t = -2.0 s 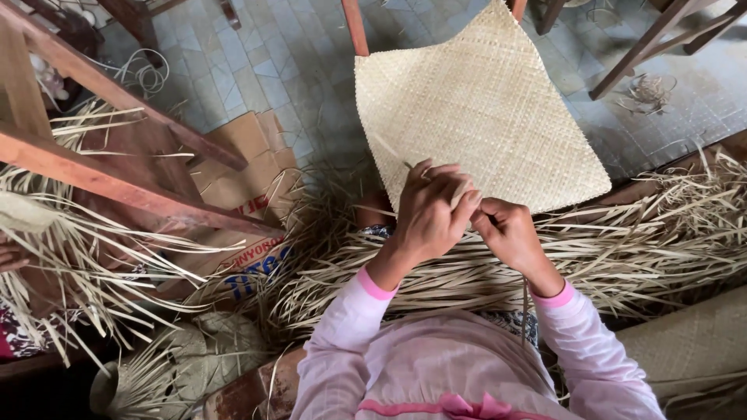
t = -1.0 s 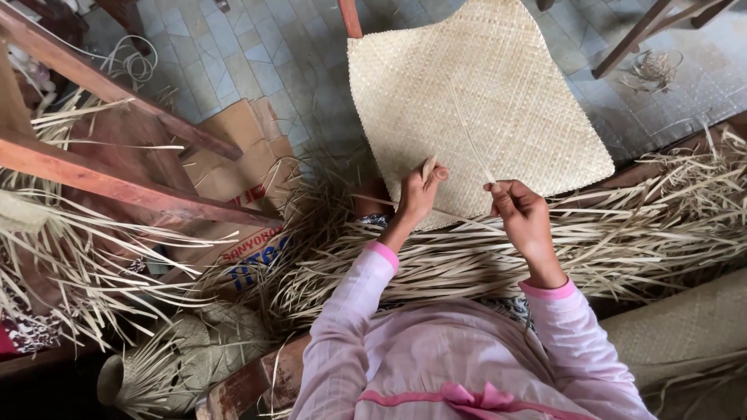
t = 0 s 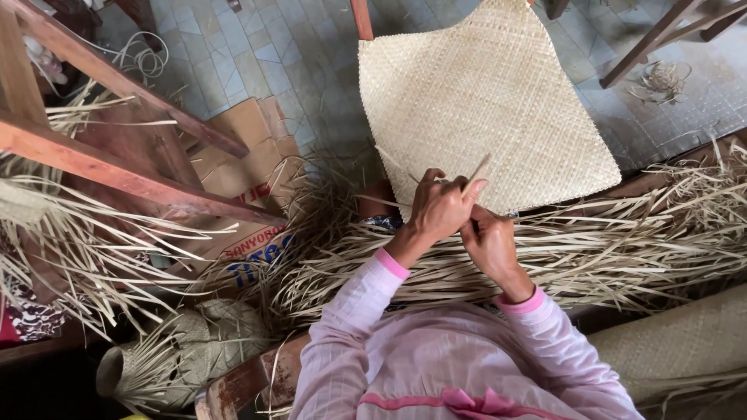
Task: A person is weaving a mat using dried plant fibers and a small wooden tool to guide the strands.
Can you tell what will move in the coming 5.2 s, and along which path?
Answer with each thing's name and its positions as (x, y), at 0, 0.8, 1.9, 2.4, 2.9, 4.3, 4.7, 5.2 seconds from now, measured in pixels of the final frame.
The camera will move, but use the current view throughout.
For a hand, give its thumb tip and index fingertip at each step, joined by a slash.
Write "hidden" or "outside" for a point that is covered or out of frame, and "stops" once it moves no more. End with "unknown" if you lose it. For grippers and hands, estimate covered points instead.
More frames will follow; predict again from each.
small flat wooden tool: (475, 176) (388, 107) (445, 143) (411, 160) (472, 173) (393, 116) (502, 195) (487, 186)
dried plant fiber strip: (411, 176) (464, 179) (451, 203) (458, 188) (415, 171) (456, 217) (447, 162) (432, 185)
left hand: (488, 188)/(466, 196) (392, 118)/(390, 131) (461, 149)/(446, 160) (429, 153)/(427, 160) (493, 183)/(474, 194) (413, 123)/(406, 134) (512, 205)/(495, 201) (501, 189)/(488, 188)
right hand: (464, 219)/(465, 231) (499, 228)/(493, 236) (465, 223)/(461, 231) (492, 220)/(481, 226) (469, 215)/(468, 222) (508, 241)/(506, 254) (492, 223)/(492, 240) (484, 214)/(484, 230)

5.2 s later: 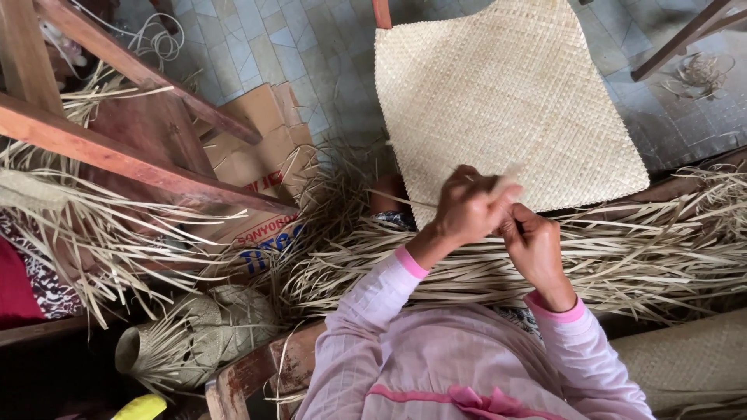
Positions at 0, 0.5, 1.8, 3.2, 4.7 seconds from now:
small flat wooden tool: (503, 184) (509, 187) (520, 210) hidden (418, 71)
dried plant fiber strip: (446, 181) (430, 205) (446, 173) (483, 151) (476, 170)
left hand: (518, 188)/(505, 186) (530, 192)/(510, 187) (531, 212)/(526, 205) (482, 163)/(479, 175) (435, 88)/(424, 100)
right hand: (498, 212)/(498, 228) (498, 213)/(496, 230) (505, 222)/(502, 238) (532, 201)/(522, 213) (526, 219)/(515, 225)

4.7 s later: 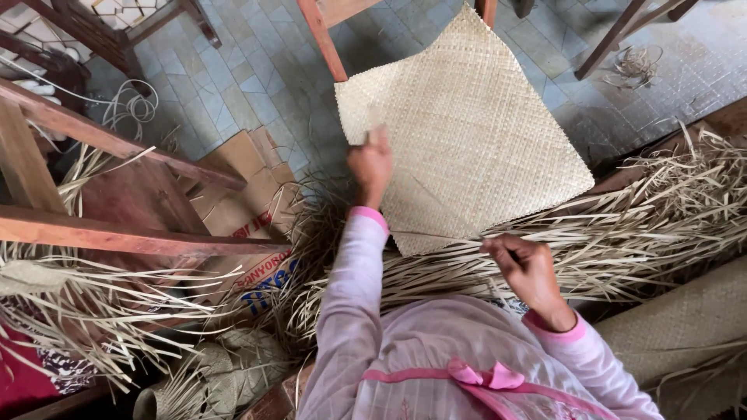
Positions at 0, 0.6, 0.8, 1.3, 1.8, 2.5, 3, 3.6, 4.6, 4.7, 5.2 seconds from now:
small flat wooden tool: (375, 123) (398, 152) (346, 112) (474, 194) (478, 195) (448, 153) (398, 137) (482, 182) (456, 185) (455, 188) (475, 186)
dried plant fiber strip: (438, 204) (446, 185) (412, 152) (418, 161) (425, 165) (458, 202) (470, 206) (423, 175) (466, 217) (468, 217) (422, 192)
left hand: (392, 134)/(385, 145) (426, 156)/(424, 159) (378, 114)/(381, 122) (486, 199)/(478, 201) (492, 195)/(482, 202) (458, 160)/(448, 169) (411, 141)/(409, 155) (499, 186)/(484, 193) (476, 173)/(473, 200) (477, 179)/(470, 204) (486, 192)/(472, 208)
right hand: (487, 241)/(479, 247) (476, 214)/(472, 223) (496, 221)/(490, 229) (481, 220)/(479, 224) (484, 225)/(483, 234) (487, 238)/(481, 241) (526, 248)/(513, 249) (481, 233)/(481, 237) (493, 222)/(479, 222) (486, 224)/(480, 224) (472, 227)/(476, 228)

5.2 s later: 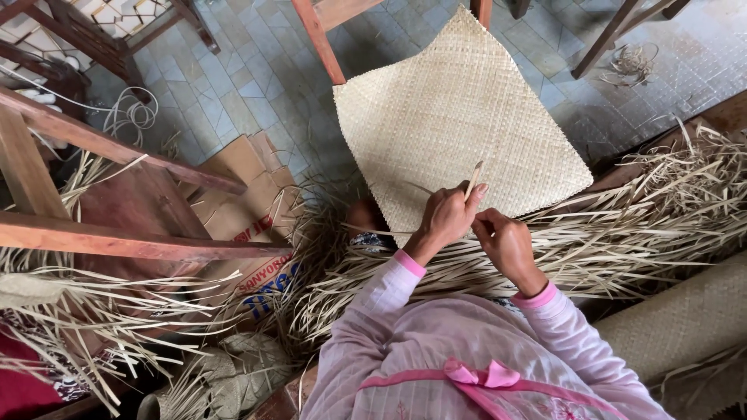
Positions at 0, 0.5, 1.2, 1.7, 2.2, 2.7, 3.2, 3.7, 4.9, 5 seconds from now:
small flat wooden tool: (473, 181) (472, 177) (403, 148) (422, 143) (491, 194) (468, 181) (407, 141) (459, 179) (383, 127) (386, 128)
dried plant fiber strip: (420, 188) (413, 198) (444, 190) (439, 192) (409, 173) (411, 190) (431, 206) (412, 179) (424, 201) (447, 187)
left hand: (484, 187)/(470, 203) (484, 183)/(468, 190) (416, 148)/(412, 160) (443, 152)/(426, 159) (503, 200)/(490, 204) (485, 187)/(473, 193) (420, 144)/(407, 149) (477, 183)/(470, 193) (397, 139)/(385, 144) (400, 137)/(389, 143)
right hand: (471, 223)/(474, 223) (472, 229)/(475, 232) (499, 231)/(495, 227) (493, 232)/(490, 231) (489, 223)/(482, 235) (471, 223)/(470, 229) (485, 269)/(479, 271) (488, 243)/(478, 253) (512, 268)/(503, 280) (520, 250)/(509, 256)

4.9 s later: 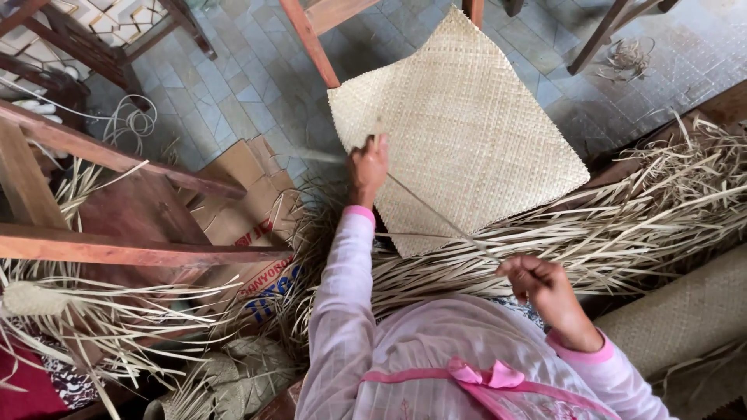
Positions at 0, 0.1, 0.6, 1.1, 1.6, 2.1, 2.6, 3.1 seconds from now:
small flat wooden tool: (377, 128) (380, 129) (472, 202) (469, 189) (384, 145) (483, 188) (382, 165) (370, 159)
dried plant fiber strip: (420, 201) (442, 187) (408, 189) (411, 203) (447, 211) (409, 185) (455, 220) (461, 185)
left hand: (392, 140)/(380, 145) (394, 138)/(384, 144) (487, 203)/(484, 212) (487, 188)/(474, 193) (397, 150)/(390, 155) (499, 196)/(486, 204) (401, 166)/(394, 170) (381, 163)/(384, 161)
right hand: (509, 266)/(500, 277) (517, 247)/(506, 254) (488, 231)/(484, 239) (481, 240)/(480, 248) (539, 272)/(526, 272) (485, 230)/(478, 234) (544, 269)/(532, 281) (536, 234)/(524, 232)

